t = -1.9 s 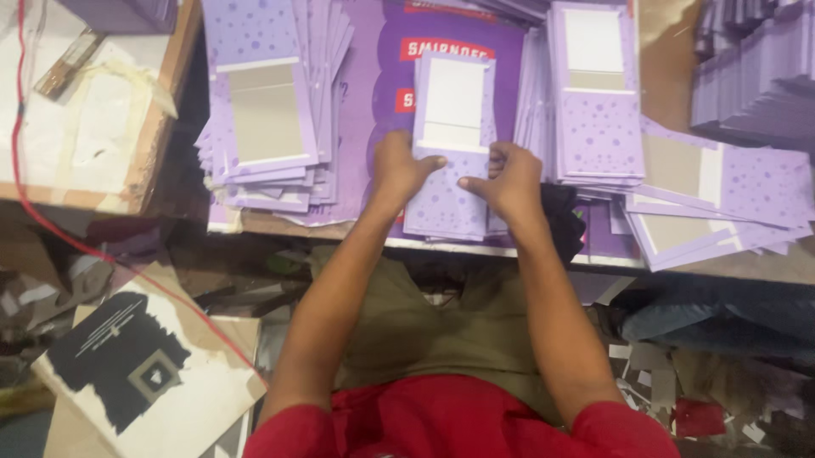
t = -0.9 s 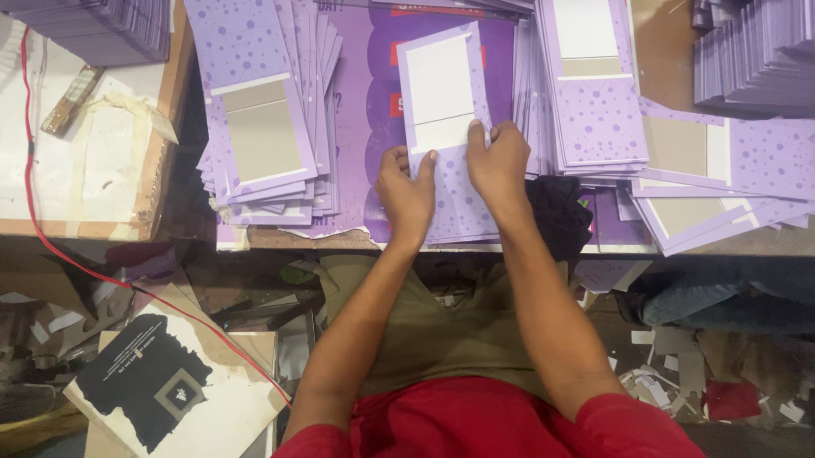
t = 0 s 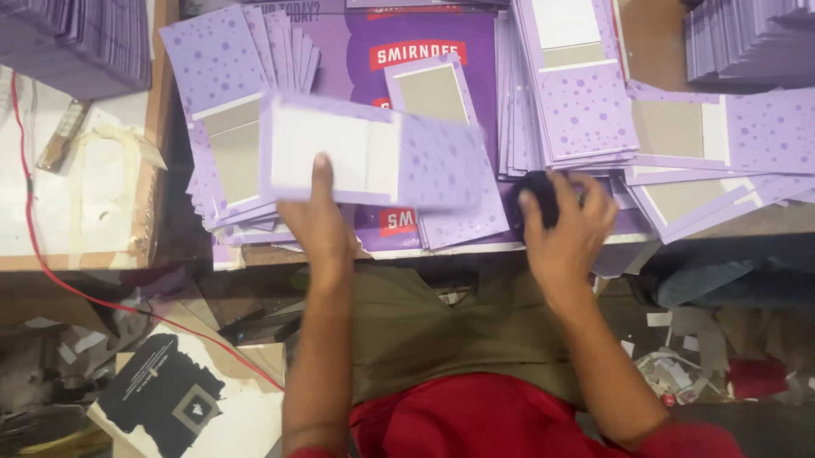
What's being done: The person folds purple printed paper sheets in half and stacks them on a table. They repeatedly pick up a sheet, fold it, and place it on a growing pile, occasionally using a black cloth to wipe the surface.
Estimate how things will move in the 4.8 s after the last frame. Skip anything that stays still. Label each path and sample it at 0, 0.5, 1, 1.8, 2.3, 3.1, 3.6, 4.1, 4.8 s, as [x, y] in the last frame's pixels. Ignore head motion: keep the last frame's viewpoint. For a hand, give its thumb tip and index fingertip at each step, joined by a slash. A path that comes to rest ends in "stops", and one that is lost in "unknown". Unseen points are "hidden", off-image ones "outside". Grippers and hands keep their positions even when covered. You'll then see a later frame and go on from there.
purple dotted card with white panel: [376, 155] [401, 191] [393, 210] [442, 211] [381, 208] [377, 188] [379, 184] [386, 184] [412, 193]
black cloth: [540, 204] [435, 199] [405, 92] [406, 130] [446, 156] [529, 210] stops
left hand: [322, 158]/[310, 143] [376, 232]/[383, 230] [369, 255]/[379, 247] [390, 259]/[403, 243] [339, 255]/[335, 241] [340, 246]/[343, 234] [348, 244]/[351, 234] [444, 259]/[405, 221] [458, 217]/[420, 149]
right hand: [527, 203]/[550, 177] [441, 229]/[448, 193] [426, 92]/[445, 55] [427, 133]/[430, 98] unknown

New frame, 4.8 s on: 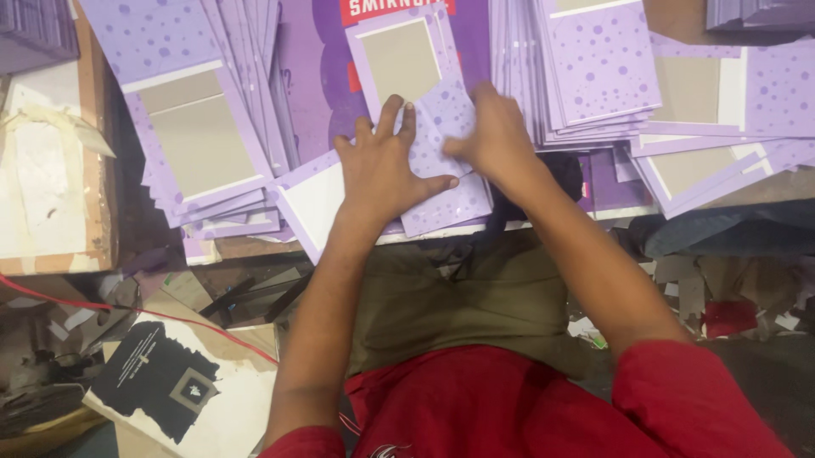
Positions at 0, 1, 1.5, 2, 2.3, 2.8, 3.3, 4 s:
purple dotted card with white panel: [397, 165] [397, 164] [383, 168] [399, 138] [412, 140] stops
left hand: [449, 190]/[404, 114] [449, 182]/[399, 100] [395, 166]/[354, 142] [395, 127]/[359, 96] [399, 129]/[365, 90] [388, 117]/[362, 88] [391, 113]/[366, 97] [392, 108]/[375, 99]
right hand: [443, 143]/[468, 100] [461, 164]/[481, 130] [406, 156]/[404, 145] [404, 109]/[411, 93] [412, 134]/[423, 113] [404, 115]/[403, 104] [430, 155]/[430, 144] [470, 158]/[481, 138]

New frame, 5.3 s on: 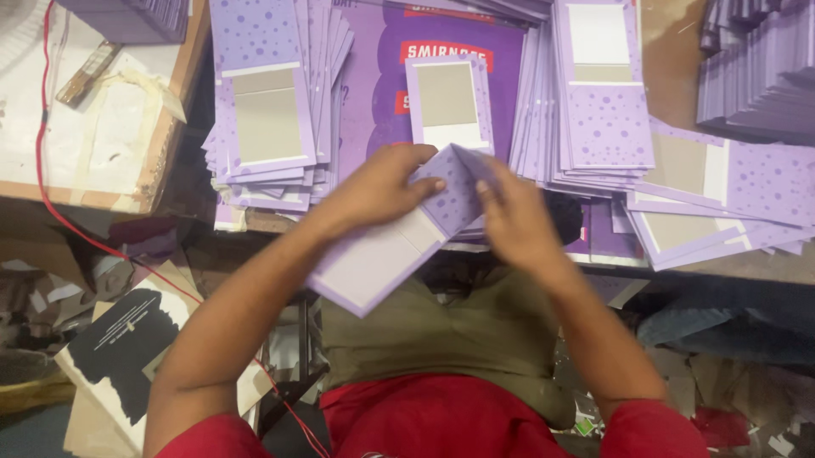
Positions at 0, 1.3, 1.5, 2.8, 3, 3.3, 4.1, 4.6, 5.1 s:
purple dotted card with white panel: [410, 226] [291, 96] [263, 81] [280, 85] stops
purple dotted card with grey panel: [451, 140] [451, 140] [451, 140] [441, 113] [433, 119] [440, 125] [434, 126] [451, 128] [429, 119]
purple dotted card with grey panel: hidden hidden hidden hidden hidden hidden hidden [435, 115] [425, 132]
left hand: [441, 185]/[442, 173] [267, 80]/[244, 38] [251, 80]/[216, 48] [407, 105]/[392, 78] [392, 114]/[387, 87] [401, 120]/[388, 107] [399, 121]/[383, 111] [421, 112]/[406, 112] [364, 119]/[387, 122]
right hand: [479, 184]/[470, 153] [462, 168]/[489, 121] [457, 185]/[492, 148] [509, 176]/[526, 154] [506, 194]/[522, 172] [499, 181]/[513, 162] [479, 168]/[498, 163] [471, 168]/[498, 170] [492, 165]/[515, 156]

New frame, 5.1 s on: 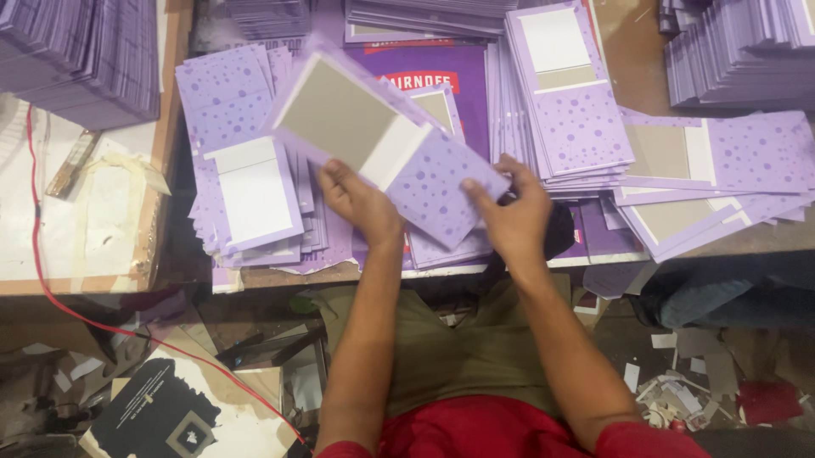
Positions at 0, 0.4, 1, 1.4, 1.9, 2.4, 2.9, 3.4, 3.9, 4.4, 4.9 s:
black cloth: [553, 229] [553, 229] [528, 217] [410, 197] [440, 157] [462, 129] stops
purple dotted card with grey panel: [392, 150] [392, 163] [374, 195] [407, 198] [392, 210] [336, 235] [406, 224] [407, 222] [401, 216] [402, 215] [391, 215]
purple dotted card with grey panel: [387, 161] [378, 176] stops
left hand: [327, 161]/[352, 158] [371, 179]/[357, 165] [380, 222]/[392, 227] [401, 229]/[401, 223] [395, 236]/[393, 229] [344, 267]/[367, 274] [414, 243]/[410, 241] [405, 239]/[395, 228] [407, 242]/[419, 248] [426, 229]/[424, 237] [414, 236]/[408, 236]
right hand: [466, 183]/[489, 168] [493, 179]/[503, 163] [524, 236]/[548, 199] [413, 213]/[426, 181] [425, 178]/[446, 141] [470, 133]/[482, 100] [461, 205]/[484, 186] [457, 232]/[490, 178] [446, 214]/[471, 166] [462, 234]/[477, 192] [450, 222]/[477, 190]

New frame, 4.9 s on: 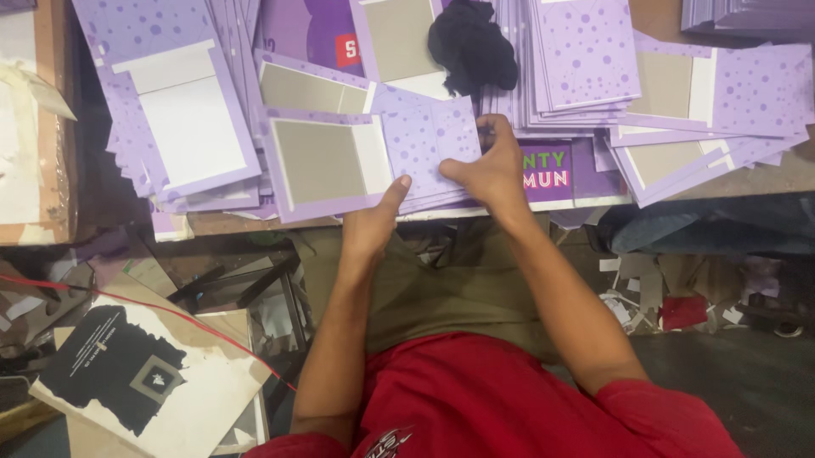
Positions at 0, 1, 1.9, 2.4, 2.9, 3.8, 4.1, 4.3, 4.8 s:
purple dotted card with grey panel: [377, 155] [377, 156] [385, 157] [378, 156] [392, 157] [401, 157] [409, 141] [405, 149] [399, 149]
left hand: [405, 181]/[397, 180] [406, 179]/[390, 170] [407, 177]/[390, 169] [405, 177]/[387, 167] [415, 181]/[391, 167] [371, 171]/[360, 157] [390, 163]/[391, 161] [375, 173]/[374, 170] [367, 170]/[367, 162]
right hand: [447, 165]/[479, 125] [450, 183]/[468, 123] [452, 177]/[477, 142] [447, 175]/[474, 135] [449, 183]/[482, 141] [418, 146]/[415, 130] [418, 137]/[422, 126] [419, 119]/[432, 121] [411, 106]/[426, 110]

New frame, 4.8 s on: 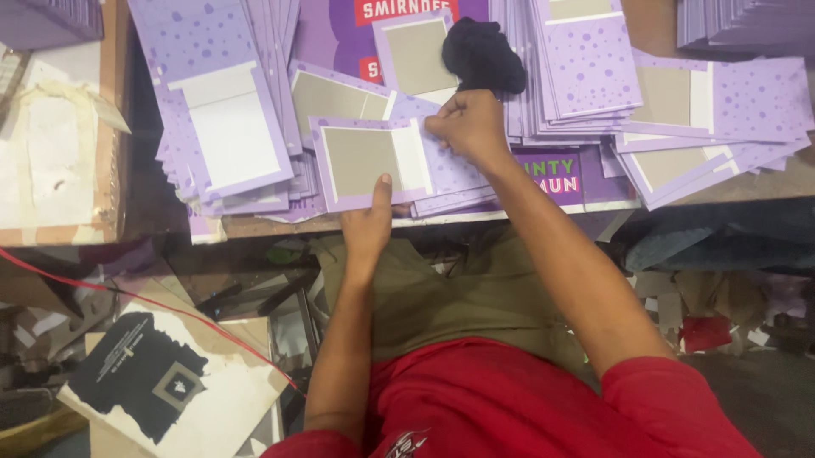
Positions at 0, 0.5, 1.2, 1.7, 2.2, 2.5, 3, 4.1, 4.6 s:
purple dotted card with grey panel: [414, 156] [426, 141] [421, 147] [416, 153] [413, 152] [412, 151] [403, 148] [414, 154] [408, 158]
left hand: [385, 174]/[384, 169] [428, 168]/[423, 175] [419, 163]/[413, 162] [412, 167]/[406, 163] [395, 168]/[399, 172] [396, 169]/[402, 176] [390, 170]/[394, 174] [399, 172]/[405, 180] [406, 173]/[399, 170]
right hand: [425, 117]/[439, 121] [425, 111]/[441, 119] [433, 160]/[435, 128] [435, 165]/[436, 133] [431, 161]/[436, 133] [429, 153]/[439, 130] [426, 177]/[438, 167] [436, 191]/[452, 183] [430, 193]/[437, 183]

